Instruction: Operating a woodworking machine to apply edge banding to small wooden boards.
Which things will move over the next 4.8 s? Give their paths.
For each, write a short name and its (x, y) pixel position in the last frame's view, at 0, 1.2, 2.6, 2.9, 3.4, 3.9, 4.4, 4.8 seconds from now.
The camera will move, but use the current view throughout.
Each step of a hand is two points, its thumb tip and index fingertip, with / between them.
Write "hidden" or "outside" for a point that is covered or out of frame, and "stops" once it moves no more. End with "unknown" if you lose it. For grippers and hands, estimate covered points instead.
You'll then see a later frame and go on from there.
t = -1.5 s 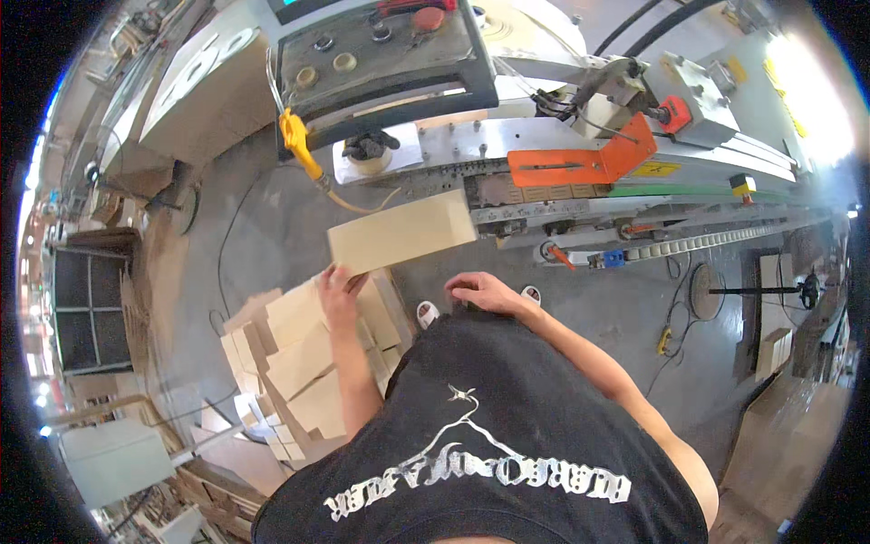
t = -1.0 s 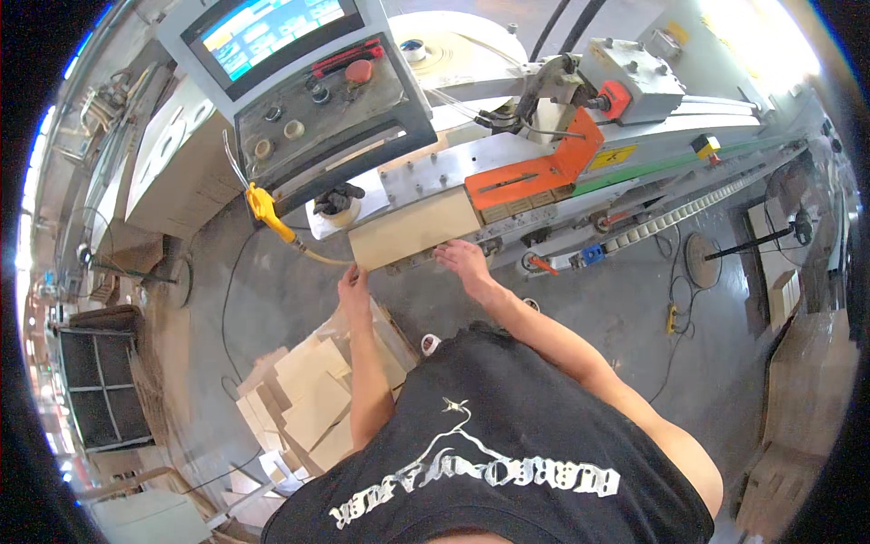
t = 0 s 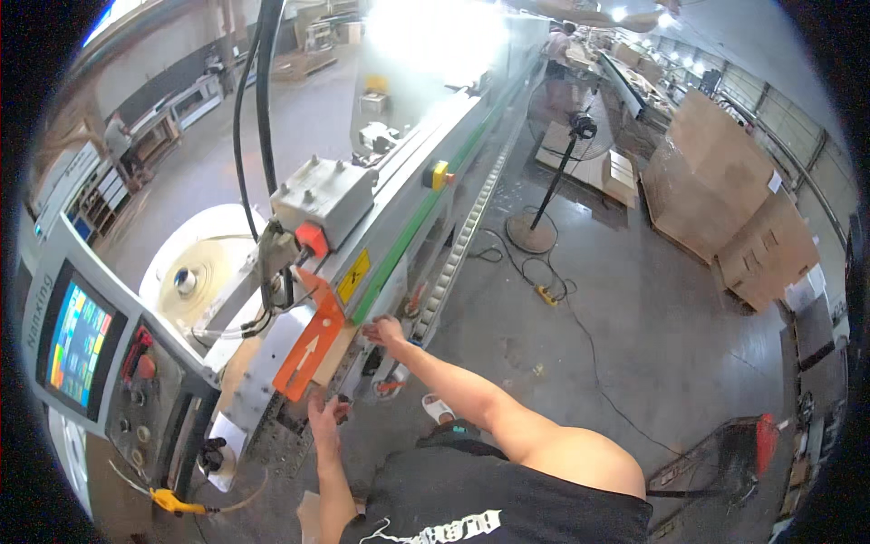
light wooden board: hidden outside (303, 406) (305, 397) (346, 347) hidden hidden hidden
left hand: (331, 399)/(323, 391) outside (285, 473)/(284, 474) (288, 456)/(282, 455) (341, 390)/(335, 382) (336, 455)/(335, 443) outside outside
right hand: (378, 322)/(374, 319) (419, 347)/(415, 342) (320, 419)/(317, 421) (324, 404)/(318, 404) (376, 331)/(369, 330) (424, 334)/(418, 327) (424, 343)/(419, 337) (415, 358)/(415, 351)

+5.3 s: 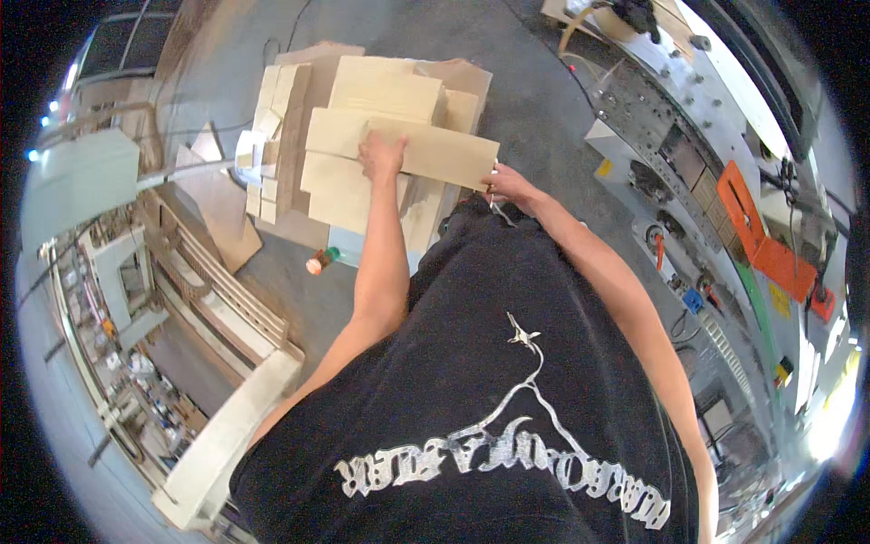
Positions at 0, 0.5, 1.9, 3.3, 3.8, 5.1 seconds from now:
light wooden board: (430, 152) (601, 141) (727, 225) hidden hidden hidden
light wooden board: (356, 136) (356, 136) (356, 136) (414, 146) (533, 121) (684, 163)
left hand: (406, 139)/(373, 130) (505, 87)/(498, 78) (673, 204)/(671, 172) (372, 117)/(356, 126) (457, 78)/(441, 84) (637, 146)/(631, 133)
right hand: (479, 179)/(478, 171) (635, 195)/(638, 181) (718, 246)/(722, 244) (474, 174)/(476, 167) (592, 170)/(601, 161) (704, 220)/(707, 215)

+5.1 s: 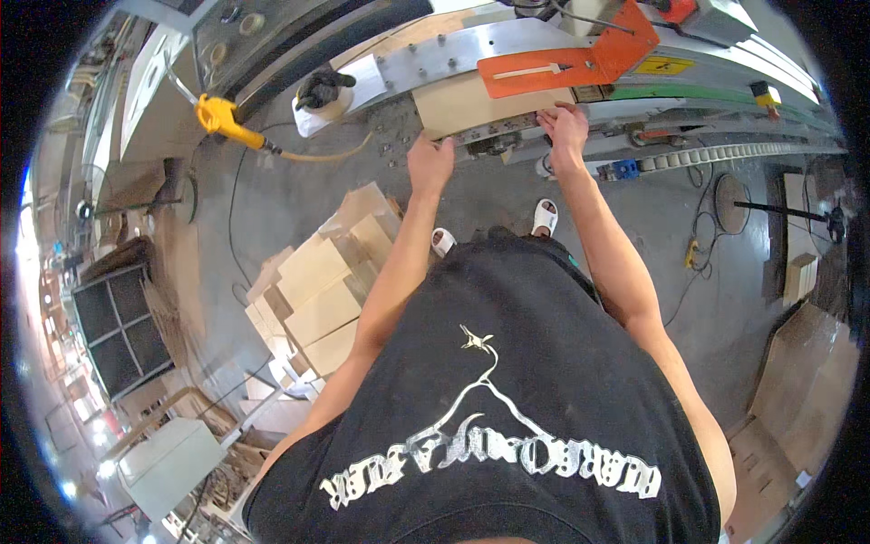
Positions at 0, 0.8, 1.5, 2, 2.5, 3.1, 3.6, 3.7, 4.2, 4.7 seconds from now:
light wooden board: (489, 101) (585, 86) hidden hidden hidden hidden hidden hidden hidden hidden
light wooden board: (325, 313) (325, 313) (338, 308) (357, 288) (362, 215) (431, 118) (476, 105) (494, 101) (545, 95) hidden
left hand: (446, 140)/(437, 137) (442, 165)/(445, 161) (311, 327)/(303, 336) (328, 306)/(328, 315) (330, 260)/(325, 259) (370, 159)/(361, 157) (419, 138)/(413, 136) (446, 133)/(441, 131) (501, 134)/(492, 127) (310, 291)/(300, 296)
right hand: (554, 110)/(554, 102) (617, 150)/(612, 144) (408, 259)/(406, 258) (403, 273)/(399, 267) (433, 190)/(424, 167) (502, 144)/(500, 119) (523, 124)/(525, 111) (544, 117)/(544, 107) (596, 111)/(597, 105) (490, 195)/(484, 195)

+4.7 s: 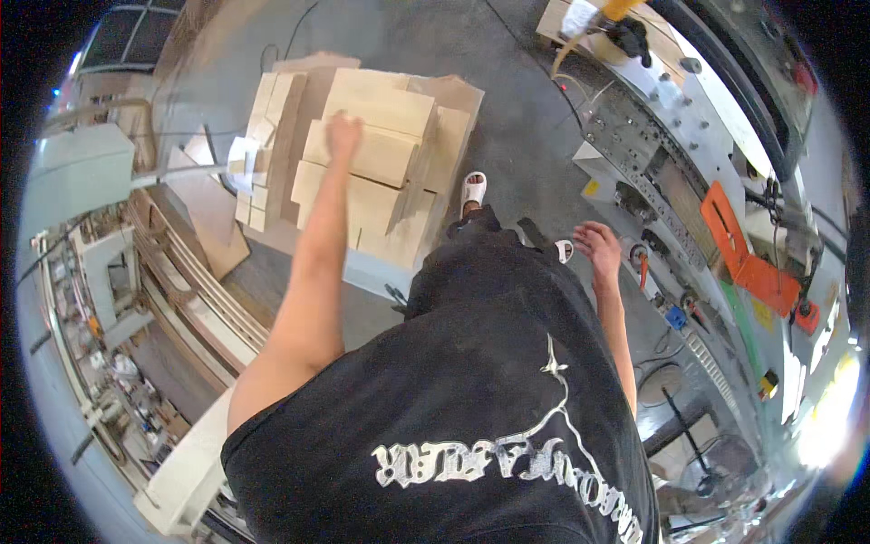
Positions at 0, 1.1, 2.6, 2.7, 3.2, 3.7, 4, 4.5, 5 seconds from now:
light wooden board: (362, 150) (509, 152) (685, 210) (692, 222) hidden hidden hidden hidden hidden
light wooden board: hidden (359, 148) (359, 148) (359, 148) (359, 148) (363, 194) (372, 189) (399, 207) (549, 151)
left hand: (360, 118)/(344, 112) (440, 108)/(427, 110) (637, 204)/(635, 172) (646, 216)/(643, 184) (618, 199)/(616, 189) (317, 154)/(304, 153) (330, 184)/(319, 182) (346, 211)/(338, 212) (461, 107)/(462, 99)
right hand: (595, 229)/(589, 223) (559, 203)/(580, 182) (685, 254)/(694, 248) (690, 261)/(699, 256) (655, 264)/(655, 254) (532, 199)/(528, 195) (479, 190)/(480, 179) (448, 211)/(445, 196) (614, 195)/(615, 181)

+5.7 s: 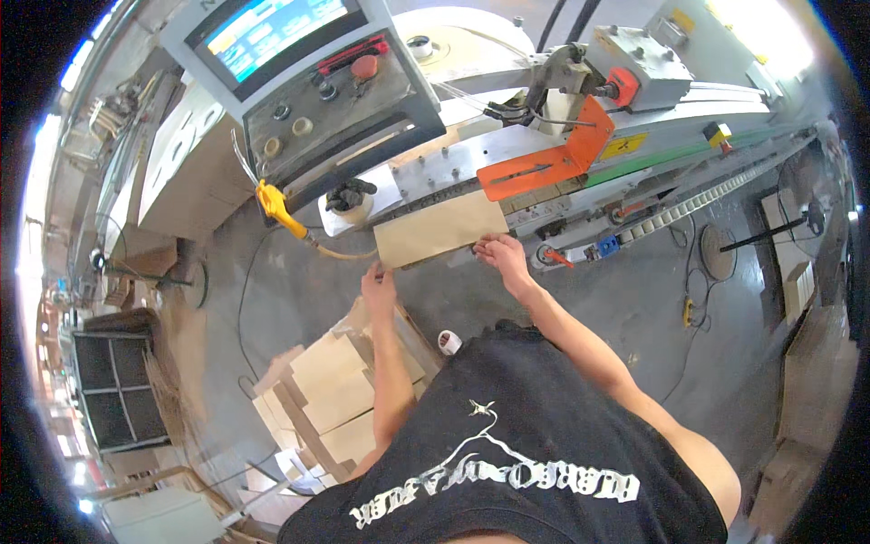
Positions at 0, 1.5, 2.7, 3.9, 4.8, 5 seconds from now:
light wooden board: (440, 228) (566, 182) hidden hidden hidden hidden
light wooden board: (337, 403) (337, 403) (368, 432) (448, 222) (541, 197) (541, 197)
left hand: (389, 269)/(381, 263) (458, 276)/(462, 274) (364, 439)/(369, 442) (402, 263)/(395, 259) (518, 231)/(517, 224) (458, 256)/(460, 249)
right hand: (490, 246)/(482, 240) (566, 241)/(559, 235) (474, 313)/(470, 309) (470, 237)/(465, 227) (573, 200)/(574, 199) (568, 236)/(565, 232)

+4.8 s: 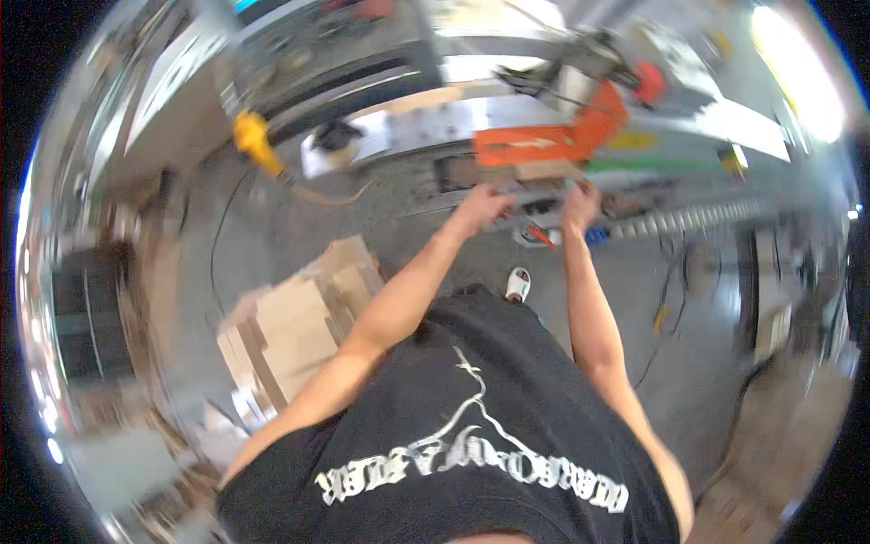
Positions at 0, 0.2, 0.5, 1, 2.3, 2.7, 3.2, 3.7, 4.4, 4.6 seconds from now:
light wooden board: (302, 356) (302, 356) (294, 353) (330, 365) (435, 171) (494, 167) (549, 167) hidden hidden hidden
light wooden board: hidden hidden hidden hidden hidden hidden hidden (316, 377) (336, 383) (321, 383)
left hand: (513, 199)/(514, 192) (445, 212)/(450, 206) (288, 335)/(282, 336) (320, 376)/(310, 391) (370, 201)/(364, 199) (423, 193)/(419, 187) (499, 185)/(504, 182) (319, 330)/(317, 334) (331, 393)/(343, 401) (322, 394)/(326, 395)
right hand: (576, 183)/(578, 182) (562, 217)/(561, 213) (490, 279)/(485, 273) (430, 245)/(426, 242) (453, 201)/(444, 191) (514, 191)/(511, 184) (577, 182)/(577, 176) (502, 252)/(495, 250) (408, 261)/(405, 259) (426, 278)/(422, 277)

